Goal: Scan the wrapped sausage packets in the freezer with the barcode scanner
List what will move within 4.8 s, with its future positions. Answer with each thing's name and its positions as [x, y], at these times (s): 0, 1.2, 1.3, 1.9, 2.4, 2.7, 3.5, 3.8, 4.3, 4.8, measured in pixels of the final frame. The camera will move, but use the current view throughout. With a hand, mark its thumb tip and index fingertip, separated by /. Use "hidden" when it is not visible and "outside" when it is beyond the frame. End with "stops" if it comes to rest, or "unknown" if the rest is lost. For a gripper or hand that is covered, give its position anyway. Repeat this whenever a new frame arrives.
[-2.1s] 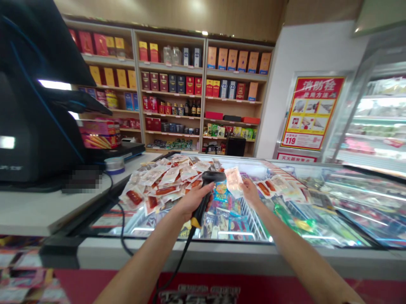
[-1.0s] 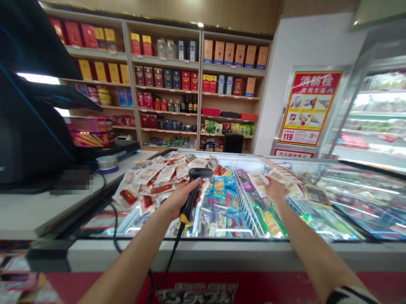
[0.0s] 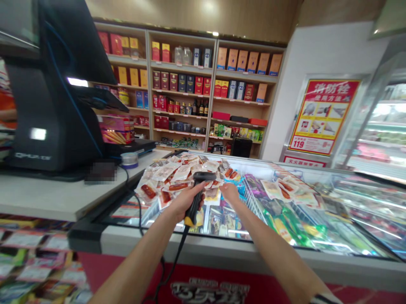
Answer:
black and yellow barcode scanner: [197, 193] [226, 196] [223, 193] [216, 192] [205, 192] [204, 193] [214, 193] [219, 192] [221, 189] [223, 185]
white-backed snack packet: [213, 196] [259, 179] [259, 180] [267, 180] [285, 188] [304, 196] stops
wrapped red sausage packet: hidden hidden hidden [230, 189] [230, 189] [230, 189] [252, 181] stops
left hand: [206, 183]/[204, 192] [235, 188]/[233, 197] [232, 185]/[231, 194] [226, 183]/[223, 192] [213, 182]/[210, 190] [211, 184]/[208, 193] [223, 183]/[220, 192] [228, 182]/[225, 192] [231, 180]/[228, 189] [233, 178]/[229, 186]
right hand: [222, 186]/[221, 192] [263, 178]/[258, 179] [264, 178]/[260, 179] [269, 179]/[266, 180] unknown

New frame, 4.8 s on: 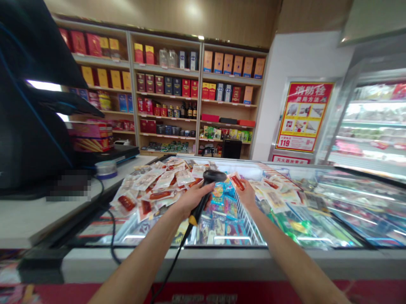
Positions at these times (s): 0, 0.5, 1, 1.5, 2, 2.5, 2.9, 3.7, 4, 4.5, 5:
black and yellow barcode scanner: [205, 192] [204, 191] [199, 196] [182, 200] [181, 200] [194, 199] [202, 197] [202, 194] [182, 195] [168, 198] [176, 198]
wrapped red sausage packet: [238, 182] [239, 182] [260, 187] [264, 192] stops
wrapped red sausage packet: [200, 197] [200, 197] [200, 197] [200, 197] [209, 197] [238, 187] [240, 186] [245, 183] [264, 186] [268, 190] [268, 190]
wrapped red sausage packet: hidden hidden hidden hidden hidden hidden hidden hidden [195, 185] [191, 185] [210, 189]
left hand: [215, 184]/[211, 192] [213, 182]/[210, 191] [208, 186]/[205, 195] [192, 189]/[190, 198] [191, 190]/[190, 200] [205, 189]/[202, 199] [213, 189]/[211, 198] [213, 184]/[210, 193] [191, 185]/[188, 193] [177, 187]/[176, 196] [184, 187]/[182, 197]
right hand: [238, 186]/[238, 181] [239, 186]/[239, 180] [264, 192]/[265, 188] [232, 187]/[234, 184] [211, 201]/[213, 191] [236, 191]/[237, 181] [238, 190]/[239, 181] [245, 187]/[247, 179] [264, 186]/[269, 182] [199, 182]/[203, 189] [219, 189]/[220, 194]

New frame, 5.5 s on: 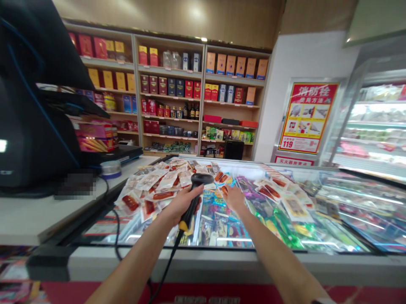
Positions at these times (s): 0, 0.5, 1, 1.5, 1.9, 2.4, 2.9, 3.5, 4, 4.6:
black and yellow barcode scanner: [194, 196] [201, 198] [205, 195] [209, 192] [194, 190] [180, 195] [168, 196] [167, 199] [190, 195] [198, 193]
wrapped red sausage packet: [224, 192] [235, 186] [236, 185] [237, 184] [263, 180] [282, 191] stops
white-backed snack packet: hidden hidden hidden hidden hidden [203, 176] [203, 176] [200, 174] [223, 179] [225, 180]
left hand: [204, 185]/[200, 193] [212, 189]/[208, 199] [215, 186]/[212, 196] [219, 184]/[215, 193] [203, 182]/[201, 192] [188, 186]/[186, 193] [176, 186]/[176, 195] [175, 189]/[175, 199] [198, 185]/[196, 196] [207, 183]/[204, 192]
right hand: [224, 189]/[227, 188] [234, 190]/[238, 181] [236, 190]/[239, 180] [236, 190]/[240, 180] [261, 184]/[264, 174] unknown

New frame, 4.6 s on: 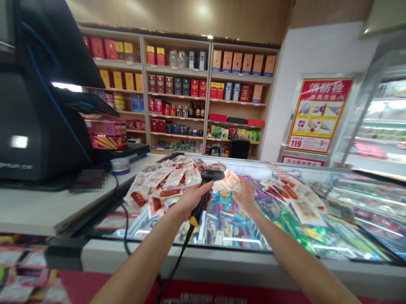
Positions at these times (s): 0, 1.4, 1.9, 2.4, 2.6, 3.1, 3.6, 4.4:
black and yellow barcode scanner: [204, 192] [192, 192] [190, 196] [202, 193] [203, 193] [206, 190] [213, 191] [192, 194]
white-backed snack packet: [231, 180] [277, 192] stops
white-backed snack packet: [219, 187] [219, 187] [216, 181] [229, 181] [231, 181] [232, 181] [238, 184] [268, 190]
left hand: [213, 182]/[211, 191] [202, 184]/[198, 192] [200, 186]/[197, 196] [211, 184]/[208, 194] [213, 184]/[210, 194] [216, 183]/[212, 192] [223, 185]/[221, 194] [203, 185]/[200, 196]
right hand: [235, 190]/[238, 177] [225, 182]/[229, 176] [222, 189]/[224, 178] [234, 191]/[235, 180] [236, 191]/[237, 180] [237, 190]/[238, 180] [243, 191]/[243, 180] [235, 185]/[237, 180]

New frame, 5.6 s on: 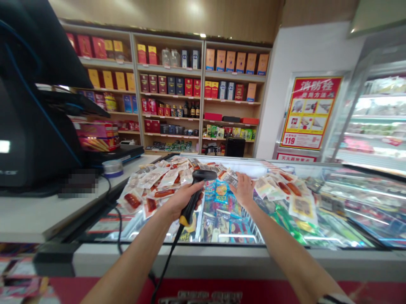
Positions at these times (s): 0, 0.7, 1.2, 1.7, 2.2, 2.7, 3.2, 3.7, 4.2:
black and yellow barcode scanner: [195, 192] [191, 190] [190, 193] [196, 195] [200, 197] [203, 195] [199, 190] [186, 197] [196, 196]
clear snack packet: [231, 178] [272, 183] stops
wrapped red sausage packet: [227, 176] [227, 176] [230, 180] [232, 185] [235, 186] [234, 181] [249, 180] [259, 187] [259, 187]
wrapped red sausage packet: [221, 174] [221, 174] [221, 174] [221, 174] [221, 174] [221, 174] [221, 174] [217, 176] [223, 182]
left hand: [205, 183]/[204, 192] [200, 180]/[199, 190] [199, 183]/[196, 194] [206, 185]/[203, 195] [210, 187]/[207, 196] [214, 185]/[211, 194] [209, 181]/[206, 190] [195, 187]/[193, 197] [204, 186]/[202, 196]
right hand: [232, 185]/[237, 174] [245, 176]/[249, 173] [235, 184]/[233, 187] [234, 188]/[236, 182] [236, 188]/[237, 187] [233, 183]/[235, 179] [249, 184]/[252, 182] [221, 177]/[226, 177] [228, 186]/[227, 182]

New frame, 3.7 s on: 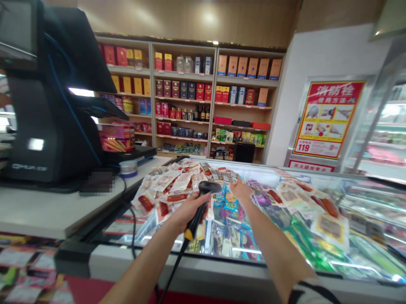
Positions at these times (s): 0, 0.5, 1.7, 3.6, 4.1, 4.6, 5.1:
black and yellow barcode scanner: [202, 203] [211, 203] [216, 196] [200, 188] [200, 188] [208, 195] [219, 198]
wrapped red sausage packet: [233, 183] [239, 190] [246, 185] [282, 194] stops
clear packet with dark snack: hidden hidden hidden [228, 177] [221, 188] [240, 195] [249, 190]
left hand: [211, 193]/[208, 204] [221, 193]/[217, 203] [225, 187]/[223, 196] [204, 179]/[206, 189] [207, 180]/[207, 189] [216, 187]/[213, 199] [229, 190]/[225, 200]
right hand: [234, 183]/[238, 183] [241, 193]/[240, 188] [249, 191]/[248, 184] [220, 167]/[223, 167] [219, 174]/[220, 175] [236, 198]/[242, 189] [246, 194]/[251, 183]

